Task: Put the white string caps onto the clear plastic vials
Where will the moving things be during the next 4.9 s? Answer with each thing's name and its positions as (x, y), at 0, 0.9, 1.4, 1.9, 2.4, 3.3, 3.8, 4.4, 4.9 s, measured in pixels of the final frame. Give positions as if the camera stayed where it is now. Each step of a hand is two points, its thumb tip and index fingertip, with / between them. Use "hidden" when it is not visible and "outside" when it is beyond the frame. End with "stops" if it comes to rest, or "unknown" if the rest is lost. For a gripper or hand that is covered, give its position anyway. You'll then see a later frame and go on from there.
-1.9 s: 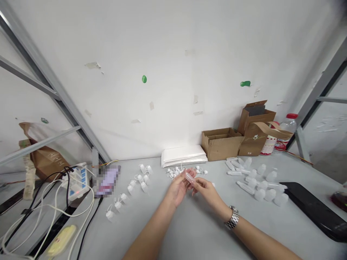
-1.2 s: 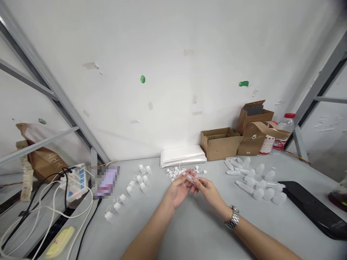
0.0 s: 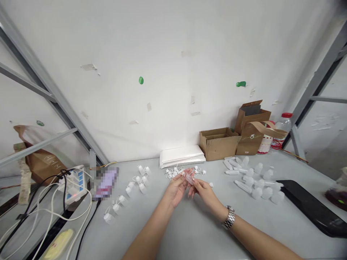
clear plastic vial: (190, 179) (185, 179) (195, 169) (195, 169) (192, 170) (191, 175) (189, 178) stops
white string cap: (184, 178) (177, 173) (175, 169) hidden hidden hidden hidden hidden hidden
white string cap: hidden hidden hidden hidden hidden (175, 170) (181, 175) stops
left hand: (186, 173)/(188, 170) (175, 169)/(175, 167) (178, 171)/(176, 168) (182, 177)/(177, 178) (178, 179)/(176, 179) (178, 172)/(175, 166) (181, 172)/(183, 170) (184, 172)/(185, 172) (185, 173)/(186, 172)
right hand: (192, 178)/(191, 188) (190, 181)/(190, 189) (198, 172)/(197, 178) (199, 171)/(196, 177) (196, 174)/(195, 180) (192, 179)/(194, 177) (190, 182)/(192, 180) (191, 185)/(191, 183) (193, 177)/(190, 187)

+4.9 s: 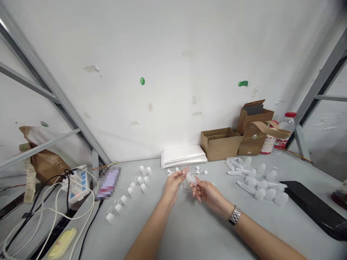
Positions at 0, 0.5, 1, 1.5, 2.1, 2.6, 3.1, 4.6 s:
clear plastic vial: (191, 179) (189, 180) (192, 179) (192, 175) (192, 175) (192, 175) (195, 171) (189, 178)
white string cap: (184, 174) (183, 175) (185, 174) (183, 176) (179, 179) (178, 179) (179, 179) (185, 174)
left hand: (187, 174)/(187, 173) (186, 174)/(188, 172) (187, 174)/(188, 173) (190, 177)/(190, 173) (188, 177)/(188, 179) (188, 176)/(187, 179) (182, 169)/(181, 168) (180, 170)/(180, 167)
right hand: (194, 177)/(192, 188) (194, 177)/(191, 189) (196, 175)/(194, 190) (197, 176)/(194, 185) (197, 176)/(196, 182) (197, 175)/(196, 181) (199, 172)/(198, 180) (193, 179)/(193, 183)

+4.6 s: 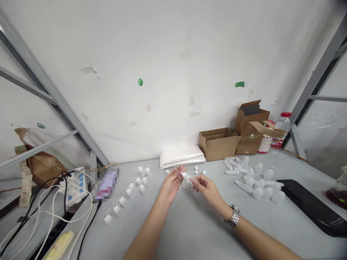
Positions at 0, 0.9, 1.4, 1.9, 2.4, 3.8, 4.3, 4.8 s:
clear plastic vial: (188, 178) (189, 179) (189, 180) (161, 198) (134, 202) hidden hidden hidden
white string cap: (183, 174) (185, 176) (185, 177) (160, 195) (133, 199) hidden hidden hidden
clear plastic vial: hidden hidden hidden hidden hidden (236, 185) (204, 181) (186, 180)
left hand: (179, 171)/(179, 168) (181, 171)/(181, 169) (184, 172)/(186, 170) (146, 224)/(149, 214) (131, 239)/(135, 229) (182, 189)/(182, 188) (174, 180)/(175, 180) (176, 171)/(177, 172)
right hand: (192, 179)/(191, 184) (193, 179)/(195, 186) (192, 181)/(193, 189) (161, 201)/(162, 203) (131, 204)/(133, 201) (242, 185)/(240, 188) (206, 182)/(204, 180) (185, 180)/(185, 181)

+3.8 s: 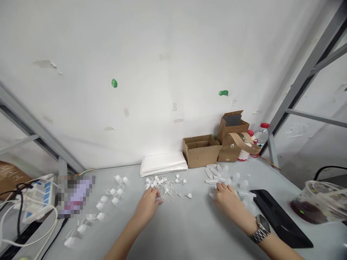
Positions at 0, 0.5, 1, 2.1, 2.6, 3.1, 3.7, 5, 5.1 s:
clear plastic vial: (214, 195) (182, 193) (163, 193) (158, 196) (162, 195) (160, 199) (160, 194) stops
left hand: (159, 201)/(160, 199) (152, 191)/(153, 191) (154, 182)/(155, 183) (157, 189)/(158, 182) (158, 191)/(164, 186) (158, 192)/(165, 190) (155, 188)/(162, 187) (159, 191)/(162, 186) (159, 192)/(162, 186)
right hand: (219, 195)/(217, 198) (184, 194)/(182, 191) (161, 194)/(163, 192) (159, 198)/(158, 203) (160, 199)/(163, 197) (158, 199)/(159, 204) (159, 197)/(159, 203) (162, 199)/(161, 197) (161, 200)/(161, 197)

